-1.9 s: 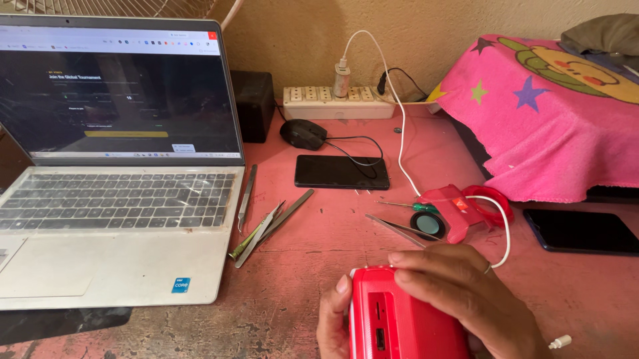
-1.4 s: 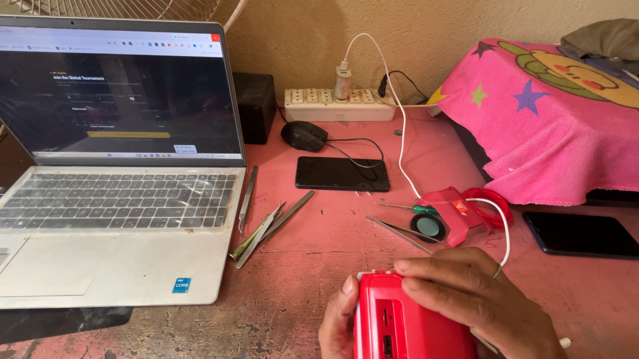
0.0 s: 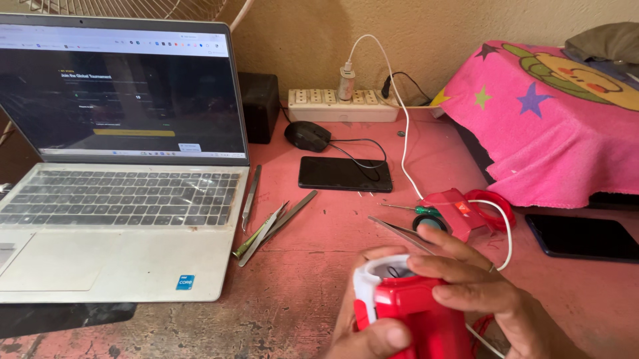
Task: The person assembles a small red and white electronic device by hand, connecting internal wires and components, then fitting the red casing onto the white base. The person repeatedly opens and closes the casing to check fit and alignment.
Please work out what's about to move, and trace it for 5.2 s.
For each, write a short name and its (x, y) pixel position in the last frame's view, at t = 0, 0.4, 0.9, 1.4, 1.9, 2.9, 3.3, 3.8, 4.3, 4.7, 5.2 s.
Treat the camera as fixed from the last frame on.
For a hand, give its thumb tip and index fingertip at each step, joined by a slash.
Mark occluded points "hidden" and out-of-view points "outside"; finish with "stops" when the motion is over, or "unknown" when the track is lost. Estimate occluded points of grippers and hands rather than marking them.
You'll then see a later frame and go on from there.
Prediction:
red speaker casing half: (421, 317) (423, 286) (452, 322) (430, 293) (447, 310) (459, 323) (442, 312) (431, 296) (412, 282) (408, 280) (407, 282)
white speaker base half: (367, 284) (369, 305) (402, 334) (377, 296) (398, 301) (406, 330) (400, 320) (416, 341) (413, 330) (408, 331) (413, 332)
left hand: (391, 332)/(396, 256) (437, 340)/(356, 242) (417, 326)/(398, 312) (436, 341)/(373, 241) (431, 344)/(394, 258) (428, 343)/(413, 307) (413, 342)/(408, 331) (419, 320)/(409, 270) (414, 310)/(391, 261) (436, 323)/(385, 261) (410, 296)/(384, 270)
right hand: (461, 355)/(444, 297) (454, 285)/(441, 269) (425, 301)/(411, 299) (485, 325)/(461, 275) (443, 351)/(425, 289) (443, 330)/(422, 267) (425, 326)/(425, 273) outside/(427, 249) (443, 315)/(436, 287) (434, 307)/(447, 256) (414, 313)/(461, 309)

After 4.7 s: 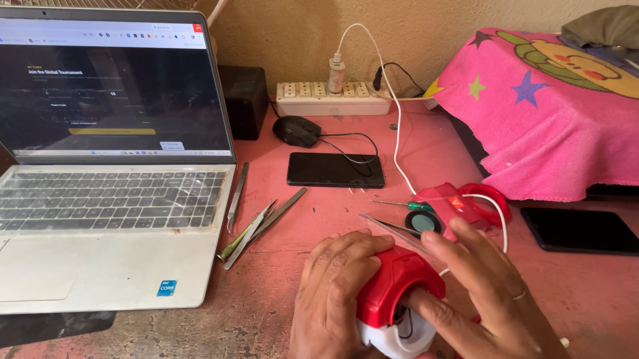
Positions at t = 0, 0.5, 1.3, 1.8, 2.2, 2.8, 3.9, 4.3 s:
red speaker casing half: (397, 282) (396, 284) (401, 286) (386, 273) (412, 264) (399, 294) (455, 286) (487, 283)
white speaker base half: (397, 335) (402, 337) (414, 342) (393, 322) (379, 296) (352, 299) (401, 321) (400, 322)
left hand: (426, 327)/(371, 263) (398, 300)/(369, 273) (403, 306)/(378, 283) (420, 304)/(363, 251) (384, 304)/(383, 245) (325, 257)/(381, 252) (396, 296)/(423, 299) (372, 293)/(398, 284)
right hand: (426, 309)/(439, 256) (405, 315)/(452, 312) (430, 327)/(421, 316) (450, 340)/(462, 270) (406, 346)/(417, 232) outside/(404, 245) (494, 305)/(431, 238) (573, 304)/(462, 226)

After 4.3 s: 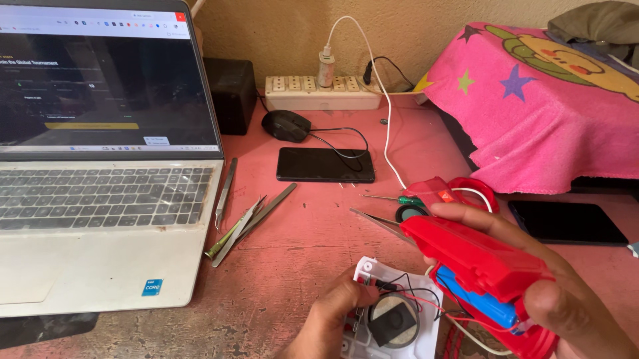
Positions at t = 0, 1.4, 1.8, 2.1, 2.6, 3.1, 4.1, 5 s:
red speaker casing half: (479, 277) (419, 276) (411, 303) (413, 280) stops
white speaker base half: (393, 317) (329, 328) (333, 330) (329, 331) (334, 335) (336, 334) (331, 335) (337, 331)
small black foam piece: (384, 285) (338, 301) (342, 303) (339, 306) hidden hidden hidden hidden
left hand: (365, 289)/(391, 279) (327, 290)/(356, 286) (333, 299)/(357, 288) (334, 294)/(355, 286) (324, 314)/(337, 284) (330, 303)/(333, 286) (327, 311)/(346, 285) (324, 306)/(338, 264)
right hand: (566, 297)/(454, 220) (435, 323)/(404, 228) (394, 325)/(378, 261) (362, 315)/(362, 302) (353, 303)/(354, 286) (361, 311)/(350, 297) (342, 303)/(346, 290) (344, 302)/(345, 287)

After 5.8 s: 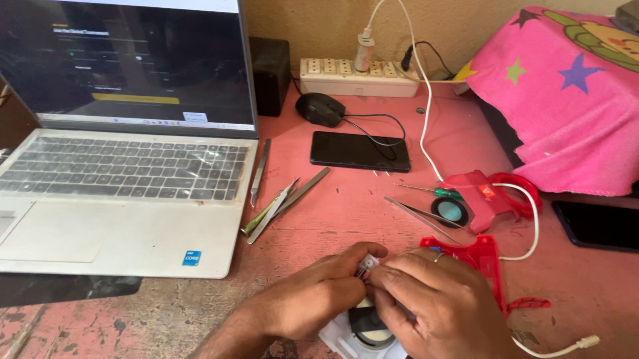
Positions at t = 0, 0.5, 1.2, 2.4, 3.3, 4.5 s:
left hand: (361, 294)/(384, 259) (355, 294)/(379, 250) (360, 296)/(382, 248) (369, 300)/(379, 245) (366, 289)/(372, 271) (370, 288)/(370, 268)
right hand: (378, 293)/(377, 276) (376, 296)/(375, 279) (381, 291)/(379, 281) (381, 298)/(380, 278) (411, 304)/(392, 284) (388, 293)/(385, 270)

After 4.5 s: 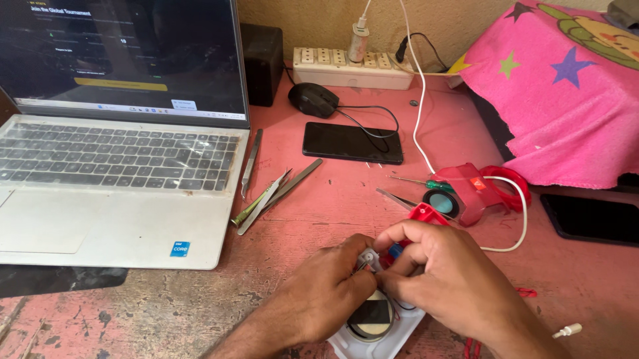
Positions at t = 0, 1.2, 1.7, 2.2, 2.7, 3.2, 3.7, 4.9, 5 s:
red speaker casing half: (421, 234) (421, 234) (421, 234) (421, 234) (421, 234) (454, 272) (499, 266) (519, 265) (525, 265)
white speaker base half: (373, 315) (371, 312) (372, 310) (370, 310) (377, 308) (373, 305) (376, 296) (383, 282) (384, 283)
small black foam piece: hidden hidden (331, 227) (314, 217) stops
left hand: (365, 277)/(365, 257) (367, 272)/(368, 257) (365, 274)/(367, 255) (363, 268)/(365, 254) (365, 275)/(368, 263) (362, 276)/(375, 262) (359, 270)/(358, 255) (364, 262)/(363, 225) (366, 263)/(367, 228)
right hand: (383, 283)/(380, 260) (393, 285)/(389, 266) (403, 280)/(392, 265) (399, 290)/(388, 270) (471, 330)/(456, 207) (447, 320)/(436, 217) (488, 317)/(469, 207) (496, 318)/(497, 185) (494, 330)/(493, 185)

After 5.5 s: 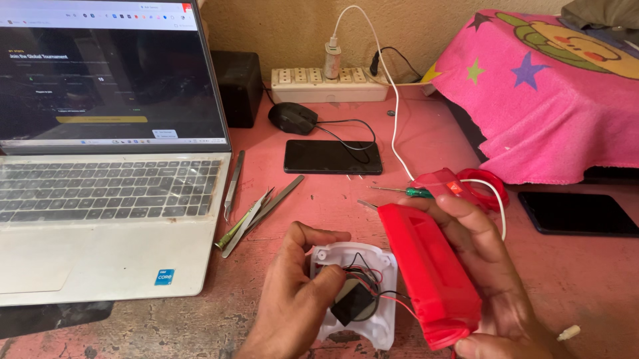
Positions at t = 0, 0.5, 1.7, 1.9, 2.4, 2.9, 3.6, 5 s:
red speaker casing half: (430, 274) (415, 274) (372, 299) (348, 305) (343, 312) (350, 302) (332, 303) (349, 294)
white speaker base half: (354, 294) (352, 300) (321, 300) (313, 305) (315, 317) (320, 314) (330, 245) hidden
left hand: (333, 272)/(337, 243) (330, 271)/(354, 244) (330, 256)/(342, 232) (335, 261)/(347, 236) (334, 253)/(347, 245) (321, 247)/(346, 246) (316, 231)/(343, 255) (332, 230)/(345, 263)
right hand: (447, 341)/(444, 197) (444, 343)/(424, 202) (424, 282)/(407, 243) (421, 318)/(390, 252) (386, 351)/(373, 266) (403, 336)/(378, 247) outside/(349, 254) (385, 291)/(380, 225)

